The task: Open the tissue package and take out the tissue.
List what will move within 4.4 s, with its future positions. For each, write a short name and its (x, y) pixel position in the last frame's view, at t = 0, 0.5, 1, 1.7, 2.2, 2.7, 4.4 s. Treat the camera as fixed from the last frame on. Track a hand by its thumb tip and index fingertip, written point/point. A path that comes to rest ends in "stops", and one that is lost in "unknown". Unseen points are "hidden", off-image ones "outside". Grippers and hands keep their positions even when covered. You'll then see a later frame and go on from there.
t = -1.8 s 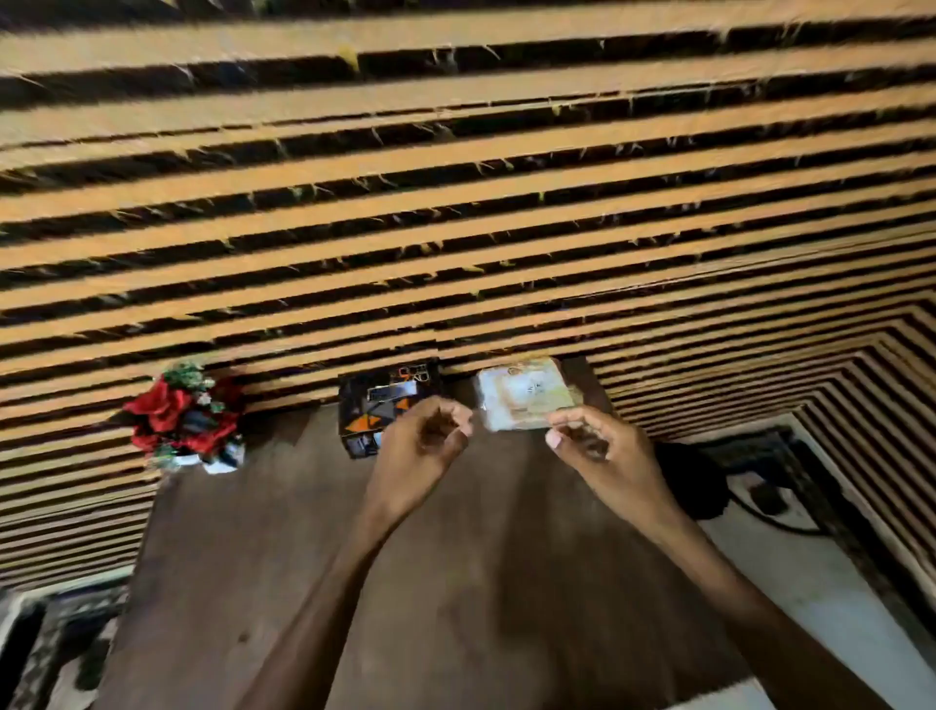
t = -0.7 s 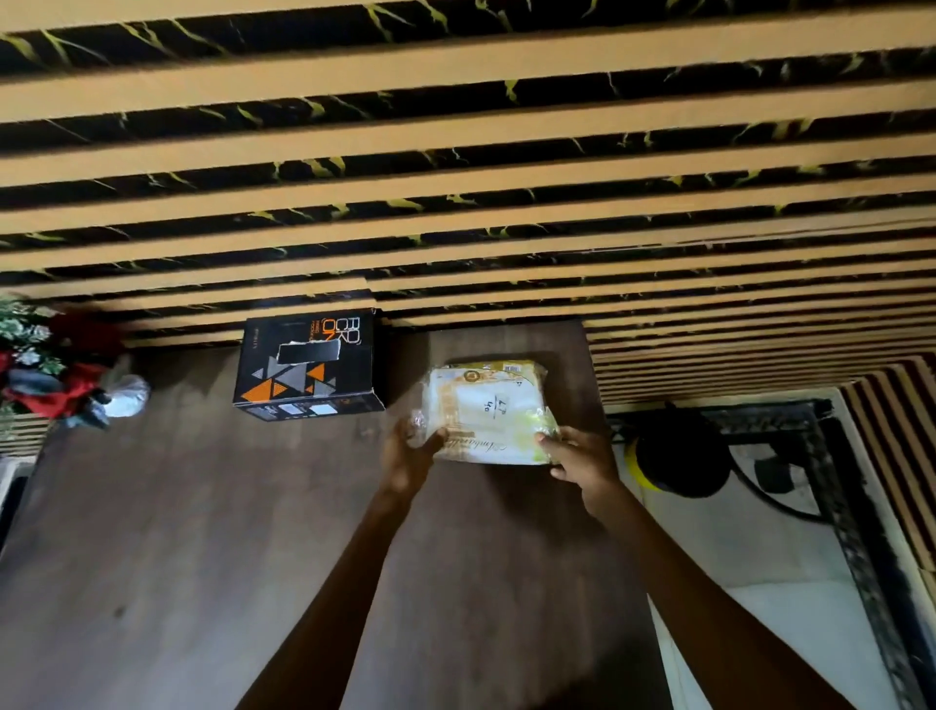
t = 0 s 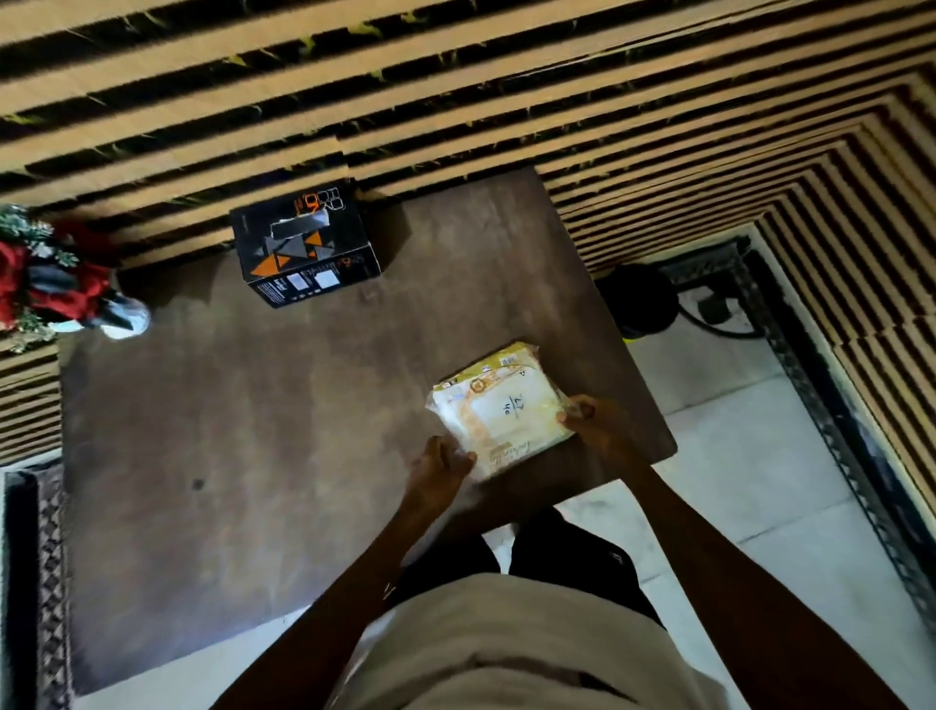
clear and yellow plastic tissue wrapper: (500, 408) (497, 409) (501, 401) (522, 391) (539, 388) (545, 388) (499, 345)
stack of white tissues with orange border: (502, 411) (501, 410) (506, 401) (529, 386) (543, 381) (549, 390) (647, 315)
left hand: (473, 452)/(455, 453) (486, 429)/(485, 393) (513, 429)/(479, 387) (560, 410)/(553, 419) (584, 394)/(594, 390) (549, 365)/(547, 355) (443, 359)/(430, 365)
right hand: (562, 424)/(571, 420) (532, 410)/(529, 379) (538, 402)/(539, 401) (604, 397)/(608, 400) (607, 382)/(593, 376) (571, 396)/(568, 386) (656, 323)/(675, 301)

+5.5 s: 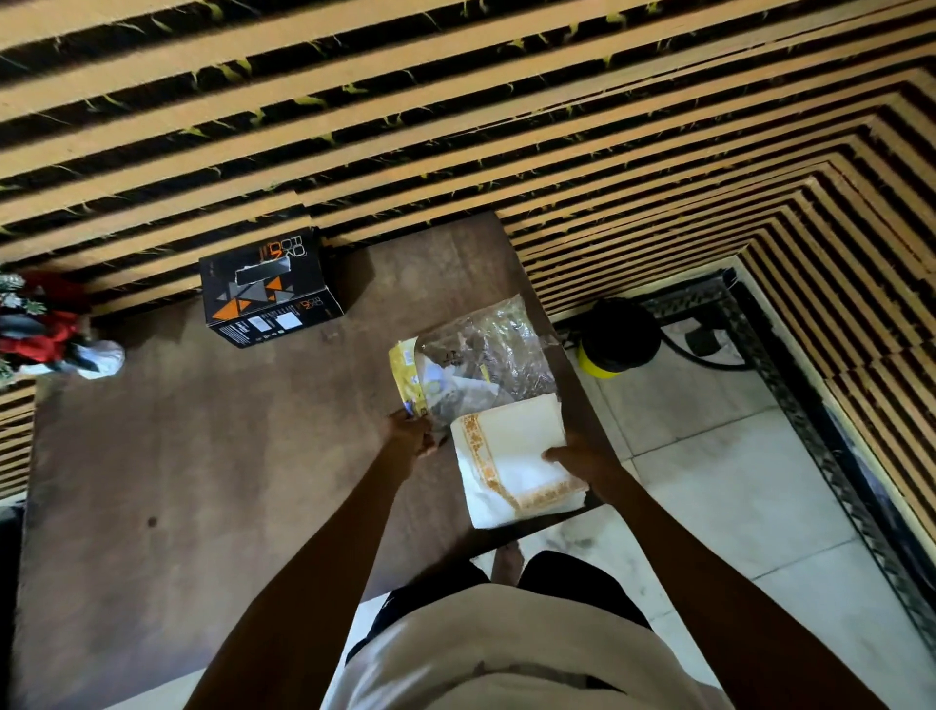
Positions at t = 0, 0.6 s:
right hand: (546, 457)/(541, 432) (555, 436)/(571, 426)

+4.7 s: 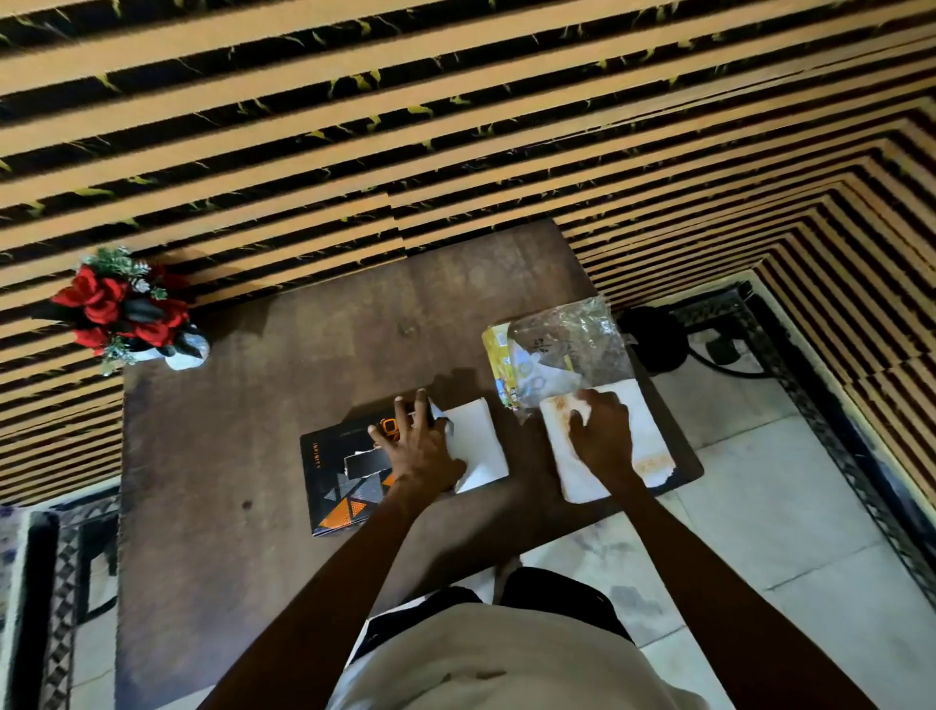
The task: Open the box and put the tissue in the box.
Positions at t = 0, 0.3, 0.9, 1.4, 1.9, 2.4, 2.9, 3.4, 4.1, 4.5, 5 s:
stack of white tissues with orange border: (605, 441) (601, 440) (591, 449) (505, 432) (484, 449) (477, 446) (475, 451) (472, 449) (471, 447) (464, 450) (460, 451)
black cardboard box with orange triangles: (374, 468) (380, 467) (378, 468) (376, 471) (364, 483) (364, 484) (363, 481) (365, 479) (365, 484) stops
left hand: (466, 466)/(449, 420) (479, 493)/(438, 401) (478, 503)/(437, 398) (470, 486)/(441, 392) (453, 510)/(431, 409) (433, 503)/(420, 408) (429, 496)/(421, 409) (424, 467)/(427, 413) (449, 479)/(445, 480) (451, 486)/(444, 489) (430, 511)/(403, 414)
right hand: (572, 413)/(580, 398) (617, 425)/(640, 418) (622, 447)/(612, 425) (540, 435)/(527, 411) (513, 416)/(503, 418) (502, 414)/(493, 419) (507, 421)/(492, 419) (494, 434)/(489, 425) (490, 429)/(488, 415) (476, 451)/(481, 423) (471, 446)/(483, 422)

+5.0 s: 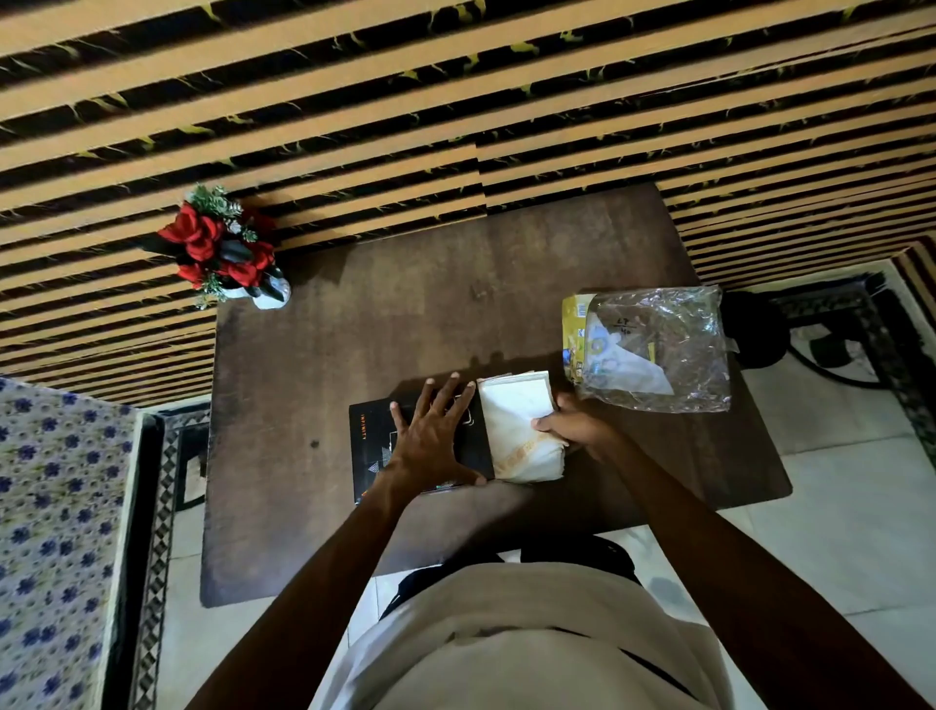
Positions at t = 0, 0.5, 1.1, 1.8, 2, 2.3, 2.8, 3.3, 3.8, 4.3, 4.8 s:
stack of white tissues with orange border: (521, 426) (506, 432) (503, 435) (431, 439) (431, 438) (436, 437) (430, 442) (412, 447) (411, 445) hidden hidden
black cardboard box with orange triangles: (418, 445) (404, 433) (401, 437) (398, 439) (397, 439) (382, 439) (374, 449) (396, 457) stops
left hand: (486, 484)/(469, 383) (456, 489)/(455, 386) (455, 487)/(455, 384) (413, 477)/(398, 390) (413, 477)/(398, 392) (419, 463)/(422, 441) (424, 455)/(415, 430) (403, 479)/(342, 412) (403, 480)/(344, 408) (460, 528)/(467, 414) (481, 476)/(481, 431)
right hand: (534, 424)/(548, 400) (507, 441)/(499, 414) (486, 425)/(486, 410) (493, 435)/(483, 428) (478, 447)/(474, 437) (483, 442)/(477, 439) (478, 441)/(486, 449) (475, 487)/(476, 468) (501, 491)/(471, 483) (539, 444)/(537, 436) (503, 456)/(514, 435)

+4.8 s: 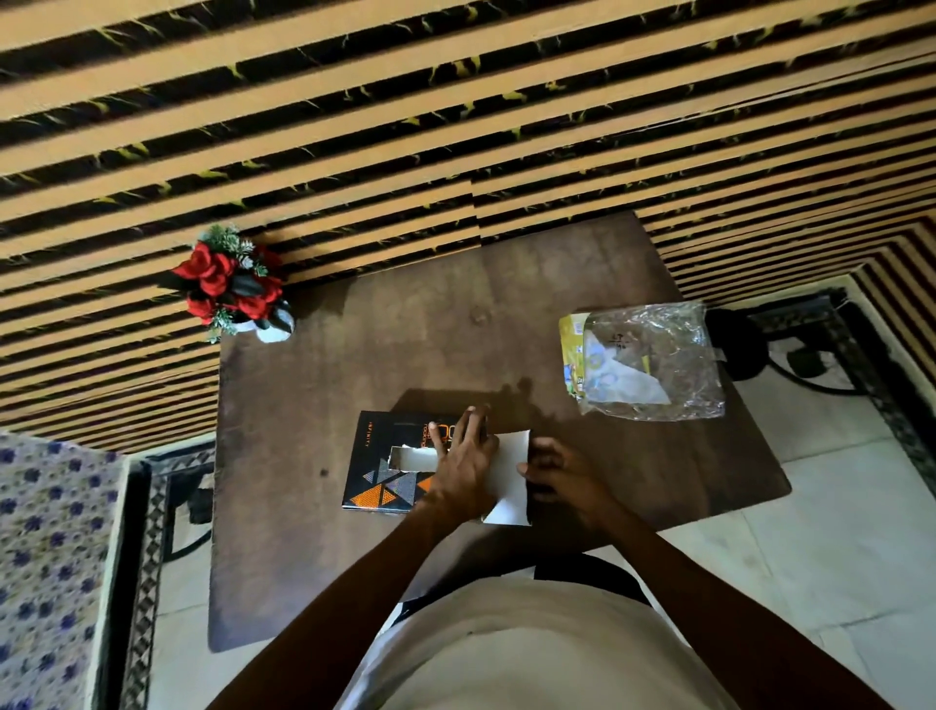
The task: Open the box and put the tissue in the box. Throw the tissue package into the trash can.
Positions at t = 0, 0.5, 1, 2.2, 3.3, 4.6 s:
clear and yellow plastic tissue wrapper: (642, 362) (642, 362) (642, 362) (642, 362) (788, 305) (713, 338)
black cardboard box with orange triangles: (418, 464) (425, 466) (397, 423) (387, 230) (549, 222) hidden
left hand: (495, 491)/(492, 447) (421, 466)/(369, 415) (385, 439)/(378, 423) (381, 281)/(348, 267) (812, 329)/(793, 300) (728, 342)/(717, 341)
right hand: (516, 470)/(524, 450) (488, 440)/(496, 422) (468, 440)/(483, 409) (451, 267)/(469, 249) (826, 287)/(850, 272) (721, 350)/(730, 334)

